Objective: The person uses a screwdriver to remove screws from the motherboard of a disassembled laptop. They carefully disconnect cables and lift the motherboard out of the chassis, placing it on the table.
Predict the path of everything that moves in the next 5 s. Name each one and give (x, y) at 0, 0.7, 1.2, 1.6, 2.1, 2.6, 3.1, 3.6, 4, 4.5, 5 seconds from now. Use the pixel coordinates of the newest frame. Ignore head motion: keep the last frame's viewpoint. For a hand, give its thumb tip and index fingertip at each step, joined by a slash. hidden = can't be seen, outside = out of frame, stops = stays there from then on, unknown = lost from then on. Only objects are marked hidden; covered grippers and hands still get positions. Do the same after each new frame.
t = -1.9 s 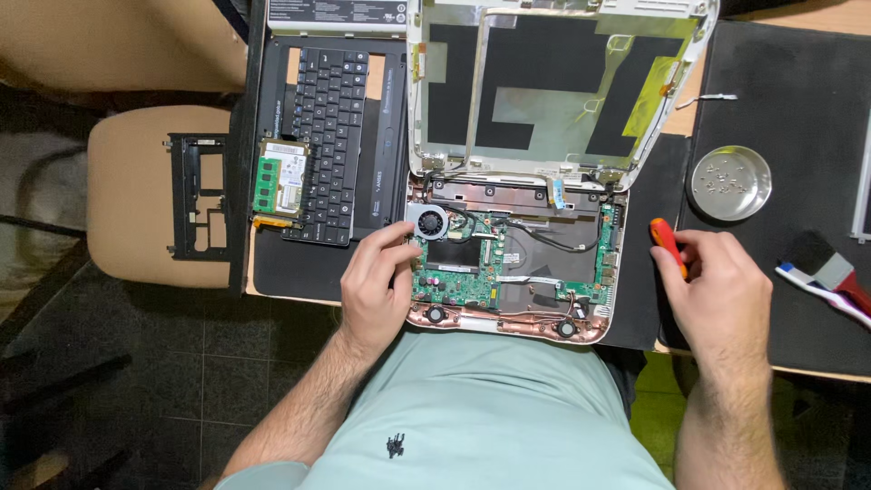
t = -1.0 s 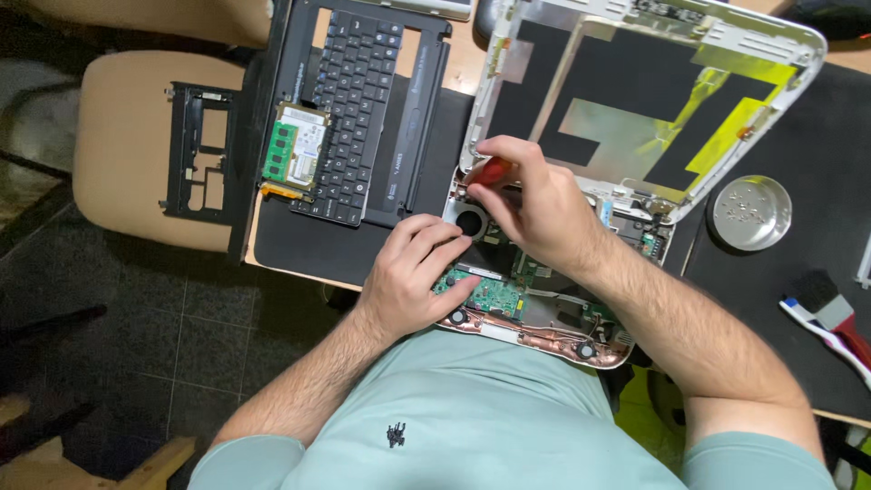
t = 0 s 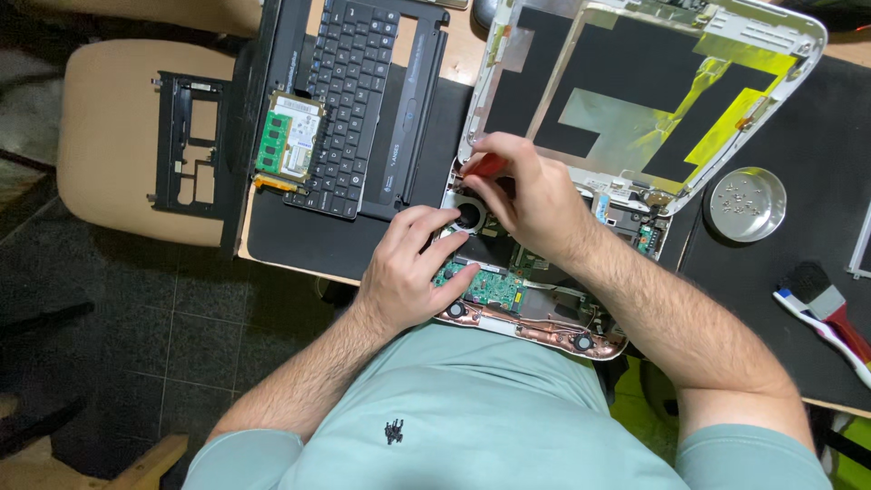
red and orange screwdriver: (480, 166) (463, 173) (462, 170) (469, 172) (478, 164) (471, 165) (475, 164) (468, 165) (480, 154) (476, 158) (506, 161)
right hand: (471, 175)/(476, 146) (454, 173)/(441, 152) (458, 171)/(453, 161) (456, 179)/(462, 144) (471, 154)/(462, 147) (488, 143)/(451, 153) (481, 157)/(466, 139) (484, 147)/(452, 153) (475, 156)/(467, 135) (471, 161)/(464, 142) (516, 151)/(505, 131)

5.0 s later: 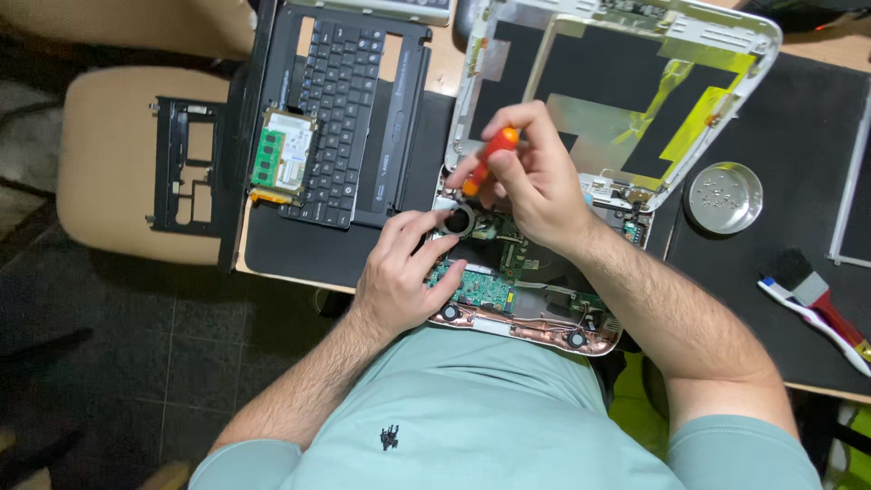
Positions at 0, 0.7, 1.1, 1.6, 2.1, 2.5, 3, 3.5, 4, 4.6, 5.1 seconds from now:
red and orange screwdriver: (487, 162) (824, 182) (791, 187) (484, 209) (463, 217) (460, 223) (456, 232) (450, 229) (452, 225) stops
right hand: (495, 152)/(485, 135) (799, 173)/(798, 179) (756, 176)/(757, 184) (471, 223)/(473, 197) (454, 226)/(452, 199) (439, 250)/(427, 227) (436, 251)/(444, 221) (447, 224)/(430, 230) (459, 217)/(426, 211) (442, 232)/(431, 226) (451, 213)/(421, 213)

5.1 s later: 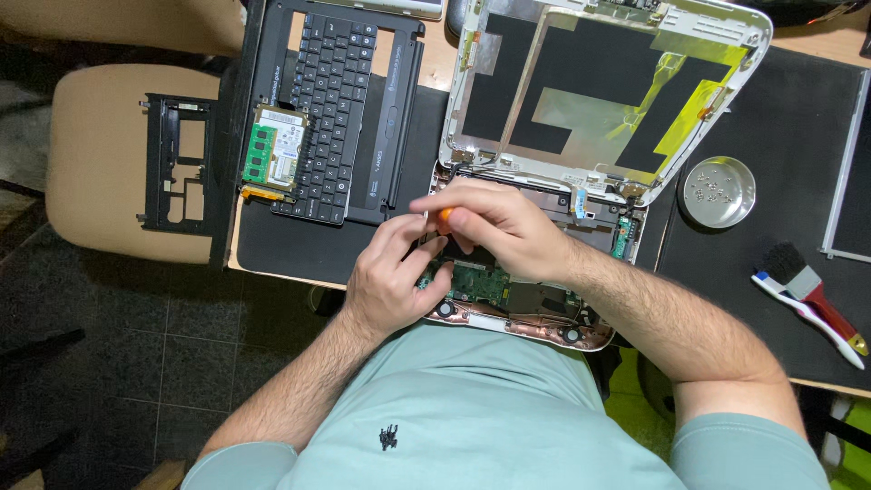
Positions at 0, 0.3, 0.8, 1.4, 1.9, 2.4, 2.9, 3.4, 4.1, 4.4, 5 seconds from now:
red and orange screwdriver: (445, 218) (447, 224) (443, 216) (445, 216) (448, 214) (504, 180) (548, 223) (529, 226) stops
left hand: (455, 256)/(446, 241) (456, 259)/(443, 243) (451, 256)/(446, 241) (453, 255)/(445, 241) (451, 255)/(445, 242) (446, 258)/(448, 240) (471, 221)/(474, 211) (471, 212)/(473, 213) stops
right hand: (449, 208)/(418, 209) (433, 234)/(426, 222) (456, 203)/(419, 208) (441, 213)/(419, 212) (449, 213)/(412, 191) (511, 179)/(492, 165) (537, 228)/(538, 230) (517, 223)/(512, 217) stops

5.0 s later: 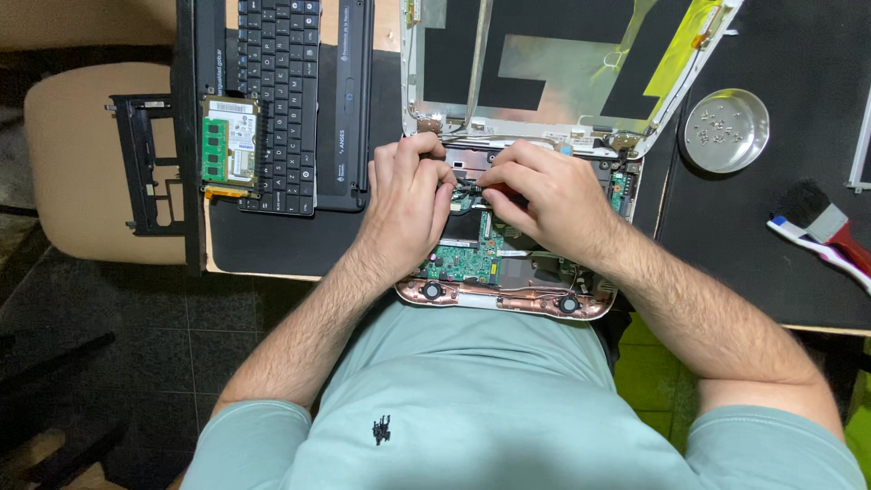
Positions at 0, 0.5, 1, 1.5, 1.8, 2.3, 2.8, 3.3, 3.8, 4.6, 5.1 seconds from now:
small silver and black cooling fan: hidden hidden hidden hidden (425, 193) (425, 193) (424, 193) (422, 197) (412, 216) (298, 174) (295, 172)
left hand: (448, 183)/(446, 186) (448, 184)/(444, 188) (448, 184)/(445, 186) (430, 180)/(440, 176) (435, 213)/(421, 175) (446, 206)/(415, 167) (441, 210)/(416, 173) (443, 209)/(412, 176) (435, 224)/(414, 194) (326, 174)/(290, 162) (313, 185)/(290, 173)

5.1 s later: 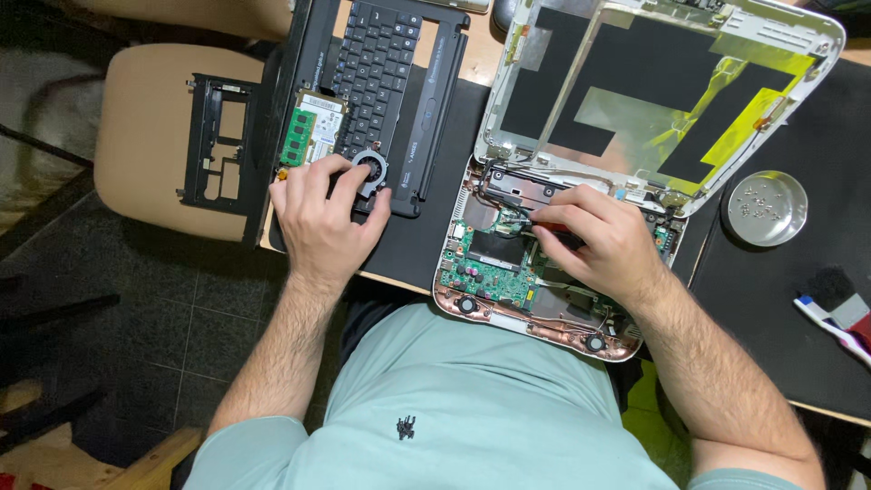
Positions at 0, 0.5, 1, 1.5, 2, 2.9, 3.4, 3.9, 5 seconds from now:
red and orange screwdriver: (555, 230) (558, 230) (584, 218) (609, 196) (592, 203) (567, 229) (571, 232) (571, 234) (577, 228)
left hand: (382, 186)/(367, 171) (371, 181)/(351, 180) (465, 244)/(458, 240) (496, 258)/(494, 243) (495, 230)/(494, 231) (493, 234)/(494, 234) (488, 233)/(490, 233) stops
right hand: (537, 223)/(534, 219) (539, 221)/(535, 217) (560, 208)/(564, 209) (586, 196)/(600, 183) (560, 211)/(587, 190) (533, 224)/(564, 223) (532, 231)/(547, 231) (532, 235)/(551, 236) (537, 232)/(555, 228)

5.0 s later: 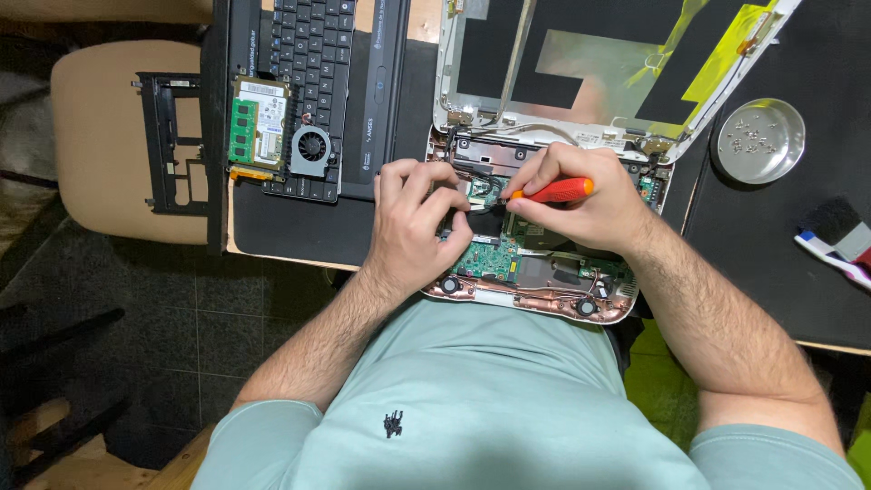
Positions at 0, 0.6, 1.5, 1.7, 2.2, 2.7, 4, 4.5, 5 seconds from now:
red and orange screwdriver: (551, 192) (557, 193) (555, 177) (569, 184) (552, 189) (531, 206) hidden (553, 190) (570, 199)
left hand: (457, 212)/(460, 213) (478, 195)/(476, 190) (488, 189)/(477, 191) (485, 187)/(477, 191) (473, 192)/(464, 190) (466, 194)/(462, 194) (471, 186)/(471, 186) (472, 187)/(469, 187) (503, 206)/(505, 194)
right hand: (509, 202)/(527, 195) (519, 196)/(530, 193) (544, 184)/(560, 176) (540, 189)/(541, 168) (526, 188)/(517, 182) (510, 196)/(515, 196) (506, 191)/(503, 187) (539, 176)/(538, 173) (564, 198)/(572, 197)

